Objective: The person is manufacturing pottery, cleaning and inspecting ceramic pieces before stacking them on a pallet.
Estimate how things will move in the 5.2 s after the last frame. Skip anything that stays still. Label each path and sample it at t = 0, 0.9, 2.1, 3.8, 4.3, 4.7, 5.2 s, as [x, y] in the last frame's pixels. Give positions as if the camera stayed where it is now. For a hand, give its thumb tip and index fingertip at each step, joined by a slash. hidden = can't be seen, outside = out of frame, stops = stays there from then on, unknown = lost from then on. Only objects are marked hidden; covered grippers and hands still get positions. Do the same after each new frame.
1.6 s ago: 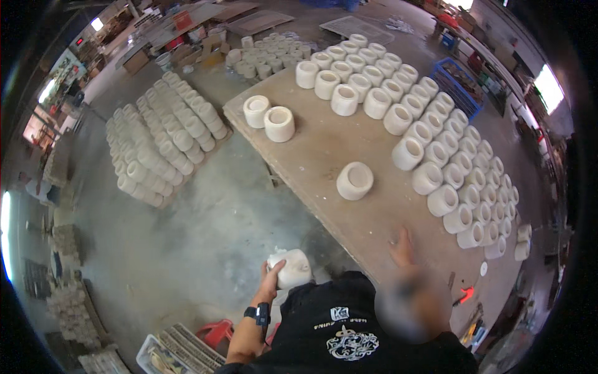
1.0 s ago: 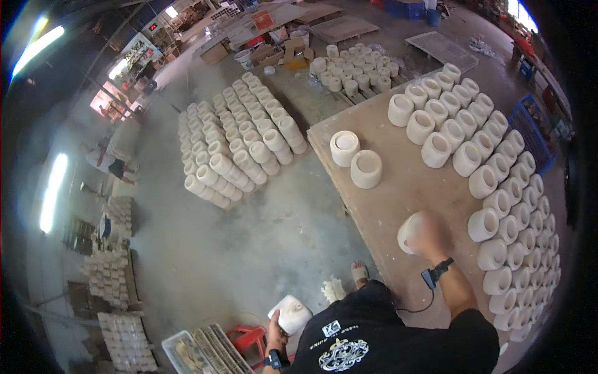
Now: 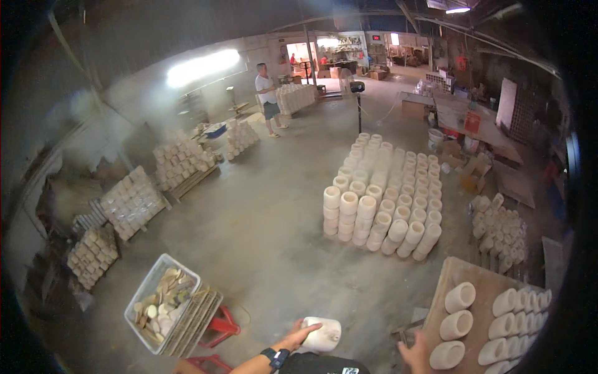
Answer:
white ceramic pot with blemished base: [321, 335] [276, 264] [227, 168] [217, 122] [217, 120] [215, 126] [218, 149]
left hand: [319, 324]/[305, 323] [262, 253]/[260, 253] [227, 172]/[226, 169] [196, 176]/[197, 178] [187, 160]/[187, 162] [183, 170]/[184, 170] [193, 149]/[192, 148]
right hand: [401, 348]/[419, 331] [290, 263]/[288, 269] [227, 172]/[231, 165] [222, 119]/[219, 123] [221, 119]/[217, 122] [219, 124]/[215, 128] [217, 151]/[223, 147]

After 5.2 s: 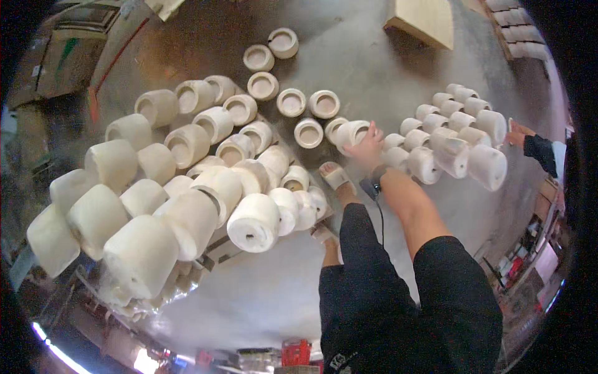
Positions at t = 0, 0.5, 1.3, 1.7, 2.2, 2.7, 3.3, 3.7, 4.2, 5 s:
white ceramic pot with blemished base: [353, 137] [339, 131] [341, 137] hidden hidden hidden hidden hidden hidden hidden
left hand: [314, 360]/[315, 364] [328, 362]/[329, 364] [358, 338]/[359, 334] [393, 308]/[394, 307] [370, 306]/[371, 300] [373, 316]/[372, 313] [366, 348]/[366, 346] [369, 335]/[366, 336] [375, 342]/[373, 343] [354, 356]/[353, 355]
right hand: [347, 147]/[376, 124] [338, 146]/[358, 119] [375, 197]/[382, 195] [314, 242]/[321, 236] [246, 296]/[247, 292] [282, 323]/[282, 323] [321, 349]/[319, 347] [353, 355]/[351, 354] [357, 357]/[355, 356] [346, 359]/[344, 359]

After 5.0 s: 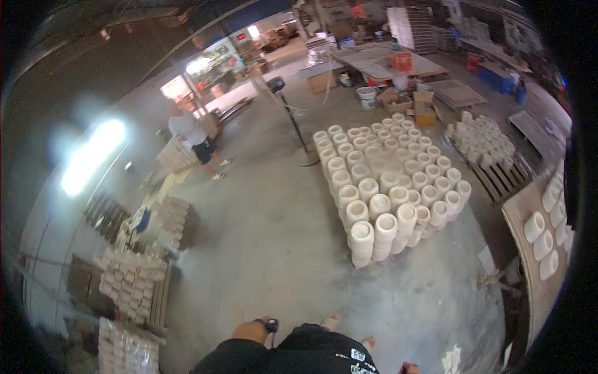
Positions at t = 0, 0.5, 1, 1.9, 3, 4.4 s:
white cigarette with blue filter: hidden hidden hidden hidden [204, 142] [156, 163]
left hand: [279, 326]/[277, 328] [280, 340]/[278, 344] [256, 318]/[258, 319] [233, 263]/[236, 265] [221, 236]/[224, 240] [250, 230]/[251, 229]
right hand: [403, 364]/[401, 367] [389, 331]/[391, 332] [370, 287]/[372, 281] [271, 202]/[275, 201] [203, 143]/[208, 142] [152, 169]/[151, 168]

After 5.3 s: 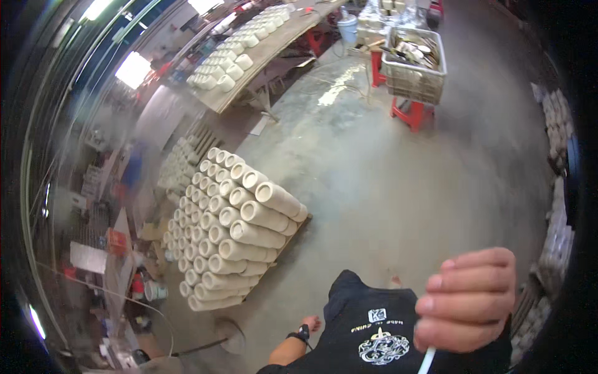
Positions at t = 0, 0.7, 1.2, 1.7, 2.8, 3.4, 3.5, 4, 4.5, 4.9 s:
white cigarette with blue filter: [427, 360] [416, 122] stops
left hand: [318, 316]/[320, 319] [309, 176]/[311, 181] [299, 165]/[302, 168] [288, 103]/[289, 105] [279, 74]/[281, 74] [299, 35]/[301, 37] [298, 33]/[299, 36] [293, 38]/[295, 41] [301, 32]/[303, 36] [300, 35]/[303, 38]
right hand: [410, 333]/[413, 323] [394, 151]/[401, 152] [338, 74]/[340, 74] [326, 55]/[331, 57] [311, 31]/[314, 32] [325, 13]/[329, 14] [325, 11]/[328, 12] [329, 1]/[332, 1] [331, 5]/[335, 3] [334, 4]/[336, 4]

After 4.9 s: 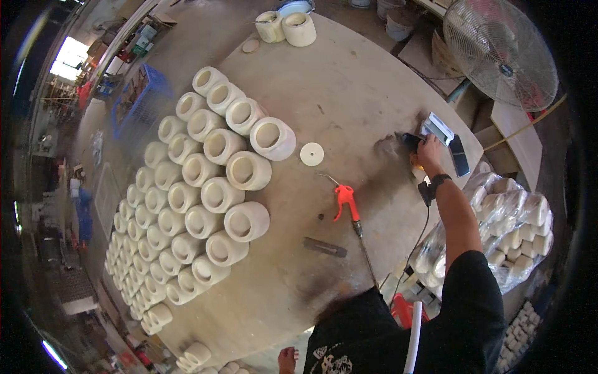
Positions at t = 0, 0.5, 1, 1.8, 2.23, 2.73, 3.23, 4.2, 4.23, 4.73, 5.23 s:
small black device: [423, 143] [375, 223] [312, 317] [288, 366] [299, 370] [300, 365] [291, 356] [289, 351] [288, 352] [294, 349] [303, 311]
left hand: [290, 350]/[294, 348] [294, 316]/[292, 312] [280, 261]/[282, 256] [303, 285]/[310, 281] [309, 287]/[319, 290] [309, 283]/[316, 286] [302, 273]/[310, 277] [308, 278]/[314, 283] [308, 277]/[314, 283] [294, 267]/[300, 273] [281, 303]/[300, 295]
right hand: [421, 141]/[427, 137] [375, 207]/[367, 217] [303, 301]/[298, 308] [300, 367]/[281, 359] [306, 366]/[284, 365] [305, 362]/[282, 360] [299, 359]/[283, 344] [294, 353]/[286, 344] [294, 354]/[286, 344] [299, 358]/[282, 338] [287, 309]/[281, 288]

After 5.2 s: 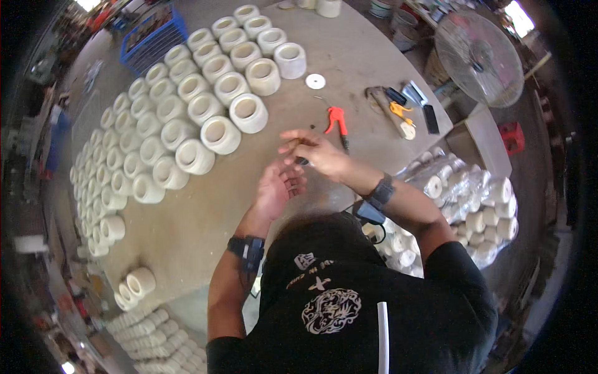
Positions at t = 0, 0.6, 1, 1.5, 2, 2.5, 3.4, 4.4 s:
small black device: [302, 160] [307, 168] [326, 176] [338, 176] [352, 169] [350, 165] [352, 162] [346, 165]
left hand: [276, 162]/[294, 162] [299, 161]/[307, 156] [333, 189]/[331, 163] [353, 188]/[350, 164] [352, 174]/[357, 154] [353, 176]/[356, 154] [358, 201]/[358, 148] [355, 201]/[354, 153]
right hand: [290, 147]/[284, 136] [346, 100]/[318, 92] [341, 99]/[324, 97] [336, 104]/[323, 104] [326, 107]/[314, 109] [321, 100]/[310, 100] [320, 106]/[310, 106] [311, 102]/[310, 104]

